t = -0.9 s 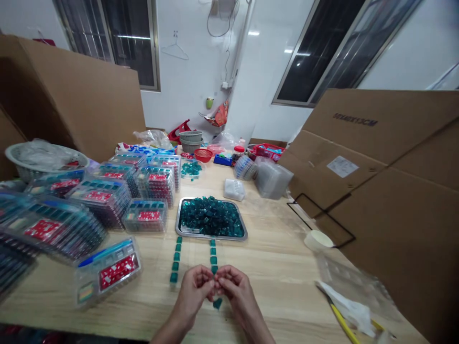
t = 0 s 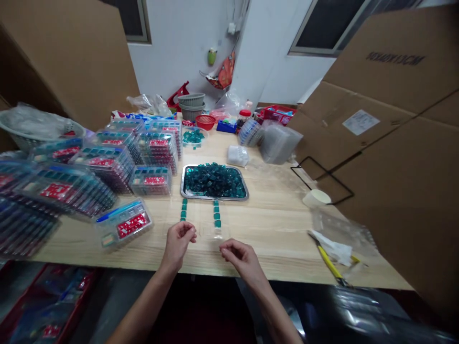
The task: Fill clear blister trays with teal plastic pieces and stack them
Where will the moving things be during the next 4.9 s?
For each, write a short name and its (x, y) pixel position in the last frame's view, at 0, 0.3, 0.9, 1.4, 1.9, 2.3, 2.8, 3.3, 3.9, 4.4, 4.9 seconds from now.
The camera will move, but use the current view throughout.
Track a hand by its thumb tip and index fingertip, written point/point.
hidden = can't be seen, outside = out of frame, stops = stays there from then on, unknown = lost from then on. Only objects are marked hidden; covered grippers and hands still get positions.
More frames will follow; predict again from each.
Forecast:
small teal plastic piece: hidden hidden hidden hidden (215, 224) (214, 228) (213, 233) (228, 225) (219, 232) (218, 240) hidden
clear blister tray with a row of teal pieces: (210, 220) (210, 220) (210, 220) (210, 220) (210, 220) (210, 220) (210, 220) (210, 220) (210, 220) (211, 225) (209, 244)
left hand: (197, 227)/(195, 229) (192, 227)/(190, 229) (213, 228)/(214, 229) (212, 231)/(213, 232) (216, 226)/(213, 224) (212, 229)/(214, 228) (218, 234)/(217, 232) (216, 235)/(213, 235) (209, 236)/(211, 235) (212, 254)/(216, 244) (204, 257)/(198, 262)
right hand: (221, 248)/(220, 251) (217, 246)/(217, 249) (231, 197)/(229, 197) (228, 196)/(229, 195) (216, 223)/(218, 221) (216, 227)/(218, 227) (216, 238)/(215, 228) (227, 227)/(226, 226) (221, 232)/(214, 232) (219, 241)/(214, 237) (222, 238)/(218, 234)

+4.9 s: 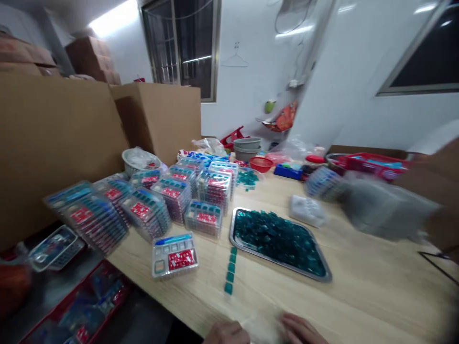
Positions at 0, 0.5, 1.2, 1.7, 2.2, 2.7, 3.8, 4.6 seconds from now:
clear blister tray with a row of teal pieces: (264, 333) (208, 271) (172, 254) (175, 253) (191, 239) (205, 208) stops
clear blister tray with a row of teal pieces: (223, 269) (223, 269) (223, 269) (223, 269) (223, 269) (223, 269) (191, 291) (173, 253)
blister pack with blue pen and red card: (175, 256) (175, 256) (173, 256) (175, 255) (191, 241) (205, 210) stops
left hand: outside (187, 277)/(192, 269) (154, 255)/(156, 252) (156, 252)/(156, 248) (171, 231)/(168, 226) (204, 230)/(204, 211) (171, 299)/(174, 289) (155, 251)/(156, 246)

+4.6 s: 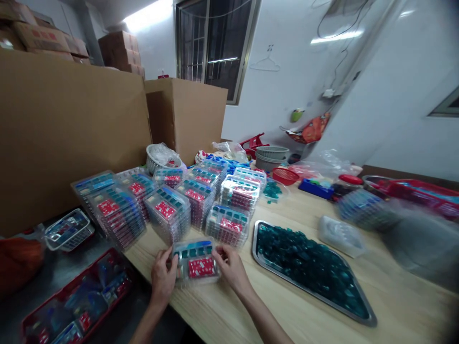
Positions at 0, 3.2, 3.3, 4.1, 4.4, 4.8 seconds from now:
clear blister tray with a row of teal pieces: (196, 260) (232, 215) stops
blister pack with blue pen and red card: (196, 263) (232, 217) stops
clear blister tray: hidden outside outside (286, 339) (276, 324) (273, 313)
left hand: (176, 253)/(175, 247) (283, 335)/(281, 310) outside/(305, 327) outside outside outside/(303, 341)

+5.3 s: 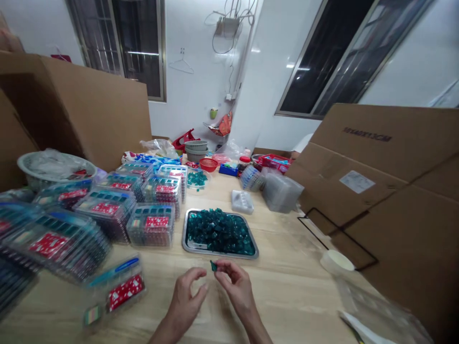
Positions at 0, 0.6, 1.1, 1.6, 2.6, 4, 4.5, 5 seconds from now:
small teal plastic piece: (214, 267) (197, 295) (194, 277) (192, 264) (192, 261) stops
small bunch of teal plastic pieces: hidden hidden hidden hidden (190, 277) (197, 296) (200, 301) (210, 333)
left hand: (205, 286)/(207, 277) (200, 295)/(194, 287) (195, 291)/(191, 290) (193, 292)/(192, 294) (191, 274)/(192, 277) (193, 292)/(187, 290) (199, 301)/(195, 297) (218, 343)/(211, 340)
right hand: (216, 270)/(217, 265) (200, 302)/(197, 298) (197, 275)/(193, 276) (195, 262)/(191, 268) (195, 278)/(196, 274) (206, 290)/(208, 282) (199, 303)/(192, 297) (218, 322)/(211, 329)

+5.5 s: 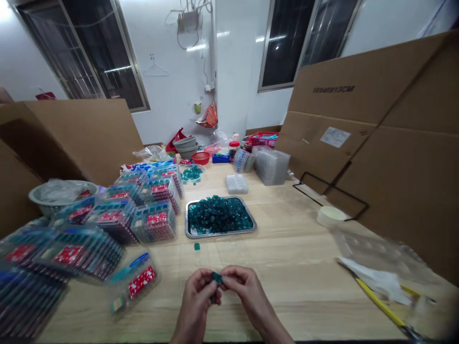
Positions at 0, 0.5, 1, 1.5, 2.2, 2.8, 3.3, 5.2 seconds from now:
small bunch of teal plastic pieces: (217, 278) (206, 279) (217, 295) (210, 284) (231, 270) (244, 265) (225, 266) hidden
left hand: (217, 284)/(214, 280) (211, 282)/(208, 281) (216, 299)/(212, 293) (212, 285)/(210, 285) (236, 269)/(231, 273) (247, 262)/(243, 268) (229, 262)/(226, 267) unknown
right hand: (221, 278)/(220, 279) (213, 276)/(215, 287) (223, 264)/(219, 273) (218, 285)/(216, 287) (240, 261)/(239, 266) (251, 263)/(247, 270) (236, 264)/(231, 260) (210, 231)/(211, 233)

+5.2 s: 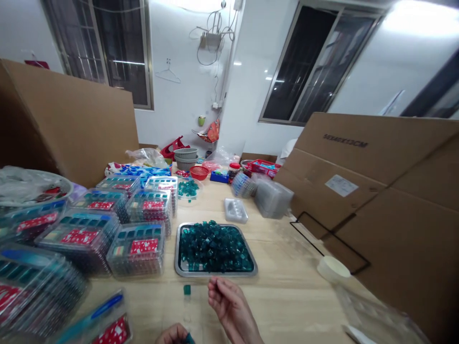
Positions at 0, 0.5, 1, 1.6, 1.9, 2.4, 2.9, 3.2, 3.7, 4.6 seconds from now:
small bunch of teal plastic pieces: hidden hidden outside (199, 335) (204, 343) (198, 337) outside outside outside outside
right hand: (216, 282)/(214, 281) (233, 292)/(232, 292) (233, 303)/(227, 298) (229, 333)/(218, 324) (226, 336)/(215, 324) (229, 337)/(213, 328) outside/(213, 321) outside/(213, 322) outside/(207, 321) (215, 337)/outside

